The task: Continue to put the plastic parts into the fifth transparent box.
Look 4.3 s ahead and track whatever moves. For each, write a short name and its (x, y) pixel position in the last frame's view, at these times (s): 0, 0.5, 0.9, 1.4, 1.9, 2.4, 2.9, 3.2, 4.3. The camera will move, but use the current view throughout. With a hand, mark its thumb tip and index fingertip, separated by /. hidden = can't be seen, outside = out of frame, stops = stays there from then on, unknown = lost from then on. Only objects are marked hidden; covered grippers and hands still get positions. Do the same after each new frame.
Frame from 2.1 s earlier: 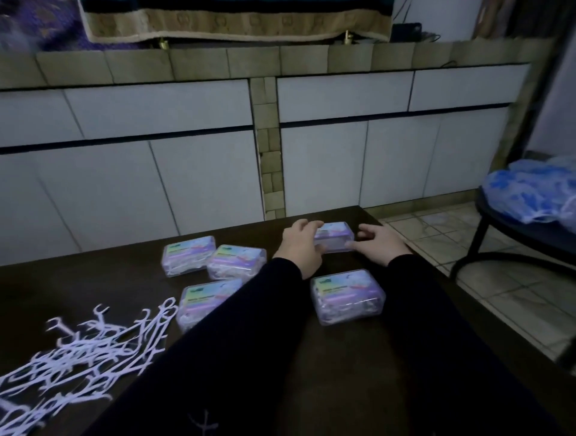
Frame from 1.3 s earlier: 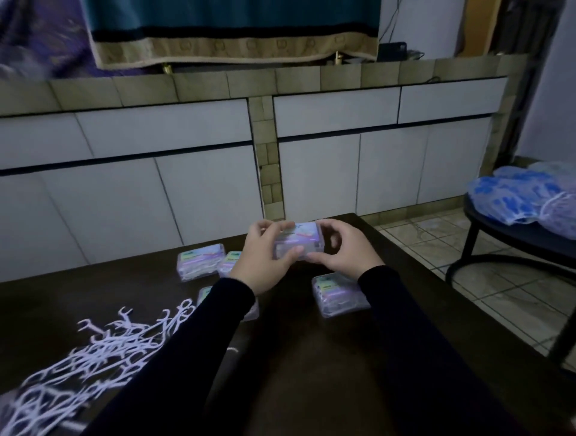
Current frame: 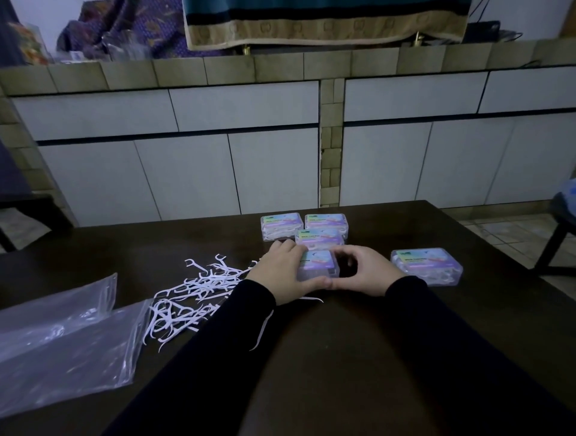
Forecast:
left hand: (330, 278)/(308, 245) (326, 251)/(304, 261) (288, 238)/(283, 240) (287, 236)/(277, 229) (206, 291)/(195, 256) (181, 319)/(167, 300) (169, 315)/(158, 312) (191, 312)/(185, 307) (210, 290)/(212, 271)
right hand: (321, 280)/(324, 249) (320, 284)/(323, 253) (322, 287)/(328, 251) (320, 282)/(333, 239) (233, 281)/(233, 260) (212, 277)/(208, 263) (213, 270)/(226, 259) (214, 267)/(222, 265) (228, 283)/(239, 261)

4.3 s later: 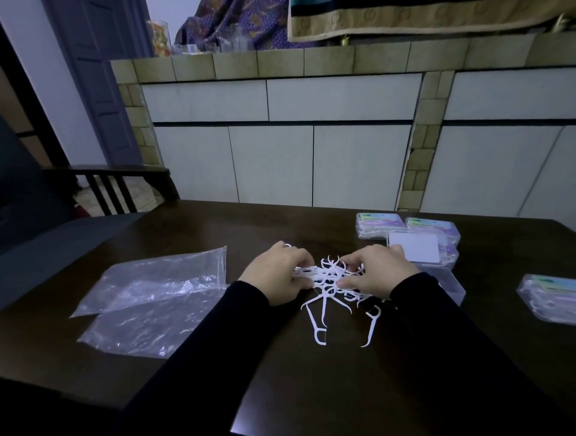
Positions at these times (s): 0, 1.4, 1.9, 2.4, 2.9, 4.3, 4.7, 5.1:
bunch of white floss picks: (304, 271) (320, 236) (400, 212) (403, 233) (412, 247) (400, 267) hidden hidden
bunch of white floss picks: (342, 274) (353, 248) (432, 244) (412, 271) (416, 285) (416, 285) hidden hidden
left hand: (314, 277)/(315, 259) (312, 237)/(307, 234) (389, 218)/(387, 213) (397, 235)/(396, 235) (412, 246)/(407, 242) (396, 234)/(389, 233) (437, 262)/(430, 268) (399, 253)/(399, 243)
right hand: (331, 274)/(339, 254) (360, 245)/(360, 238) (437, 241)/(436, 234) (421, 270)/(420, 261) (426, 292)/(431, 253) (421, 294)/(423, 255) stops

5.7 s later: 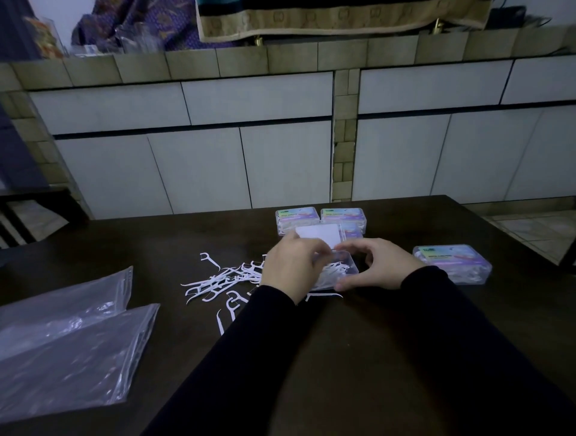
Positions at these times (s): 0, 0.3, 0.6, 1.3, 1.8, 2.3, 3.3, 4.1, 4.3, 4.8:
bunch of white floss picks: hidden hidden hidden hidden (219, 279) (225, 277) (224, 249) (301, 221) (303, 225) (330, 250)
bunch of white floss picks: hidden hidden hidden hidden (264, 269) (248, 270) (258, 239) (318, 256) (321, 261) (334, 270)
left hand: (329, 250)/(330, 246) (332, 267)/(329, 265) (327, 261)/(331, 260) (229, 270)/(232, 245) (195, 271)/(216, 255) (225, 282)/(217, 270) (211, 246)/(215, 244) (290, 224)/(294, 220) (293, 228)/(295, 224) (327, 244)/(329, 239)
right hand: (331, 283)/(332, 242) (331, 283)/(331, 243) (330, 281)/(335, 242) (279, 273)/(269, 253) (278, 260)/(286, 266) (245, 272)/(262, 265) (258, 239)/(267, 238) (314, 259)/(324, 255) (318, 262)/(322, 250) (335, 277)/(340, 240)

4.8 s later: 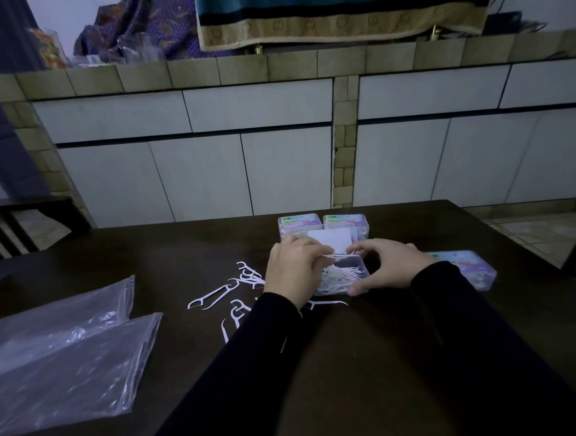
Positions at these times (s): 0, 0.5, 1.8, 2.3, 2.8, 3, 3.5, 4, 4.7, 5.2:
bunch of white floss picks: hidden hidden hidden hidden hidden (225, 289) (216, 298) (228, 314) (237, 315) (241, 310)
bunch of white floss picks: hidden hidden hidden hidden hidden hidden (280, 296) (277, 292) (267, 298) (265, 292)
left hand: (331, 252)/(332, 247) (318, 257)/(317, 259) (341, 270)/(352, 257) (324, 267)/(337, 265) (234, 277)/(230, 269) (216, 289)/(216, 286) (214, 301)/(215, 308) (214, 318)/(244, 296) (223, 319)/(230, 314) (221, 305)/(224, 311)
right hand: (340, 285)/(344, 247) (341, 288)/(342, 250) (341, 288)/(341, 250) (339, 288)/(345, 249) (295, 294)/(282, 270) (288, 282)/(285, 262) (264, 303)/(264, 272) (267, 294)/(270, 270) (276, 295)/(282, 290) (271, 288)/(278, 281)

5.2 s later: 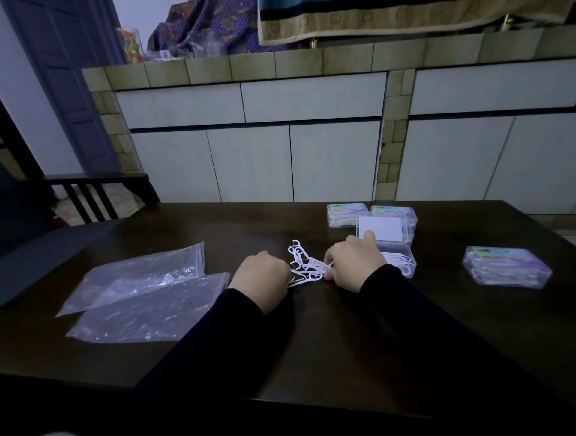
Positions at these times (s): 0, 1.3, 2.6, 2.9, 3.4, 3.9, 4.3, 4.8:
bunch of white floss picks: (295, 279) (382, 237) hidden hidden hidden hidden hidden hidden
bunch of white floss picks: (316, 267) (390, 259) hidden hidden hidden hidden hidden hidden
small bunch of white floss picks: hidden hidden hidden (324, 277) (272, 270) (278, 267) (280, 257) (277, 253)
small bunch of white floss picks: hidden hidden hidden (355, 286) (310, 273) (298, 255) (298, 251) (299, 259)
left hand: (280, 272)/(280, 278) (381, 230)/(382, 229) (355, 243)/(360, 243) (319, 272)/(316, 276) (283, 273)/(265, 269) (274, 265)/(266, 268) (270, 254)/(268, 257) (261, 253)/(256, 253)
right hand: (322, 264)/(327, 259) (388, 267)/(392, 234) (381, 263)/(380, 228) (355, 274)/(352, 273) (314, 263)/(309, 252) (292, 246)/(312, 249) (308, 242)/(305, 243) (302, 259)/(303, 251)

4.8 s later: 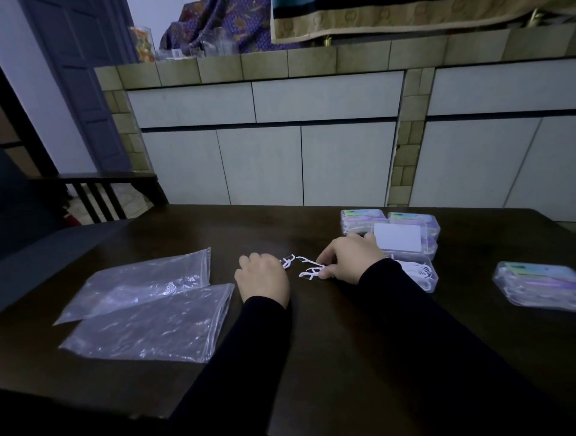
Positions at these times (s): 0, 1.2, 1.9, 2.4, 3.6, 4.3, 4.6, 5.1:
small bunch of white floss picks: (287, 262) (340, 238) (401, 254) hidden hidden hidden hidden hidden
small bunch of white floss picks: (311, 269) (382, 257) (410, 272) hidden hidden hidden hidden hidden
white floss pick: hidden (279, 268) (279, 268) (279, 268) (362, 250) hidden hidden hidden
left hand: (270, 261)/(265, 261) (329, 232)/(329, 236) (405, 249)/(396, 239) (355, 244)/(358, 245) (357, 245)/(353, 244) (383, 233)/(362, 206) (398, 270)/(398, 254) (394, 280)/(398, 270)
right hand: (314, 269)/(315, 260) (399, 253)/(392, 252) (410, 290)/(409, 248) (401, 284)/(403, 244) (397, 288)/(401, 246) (400, 292)/(420, 232) (398, 290)/(405, 247) (398, 288)/(405, 248)

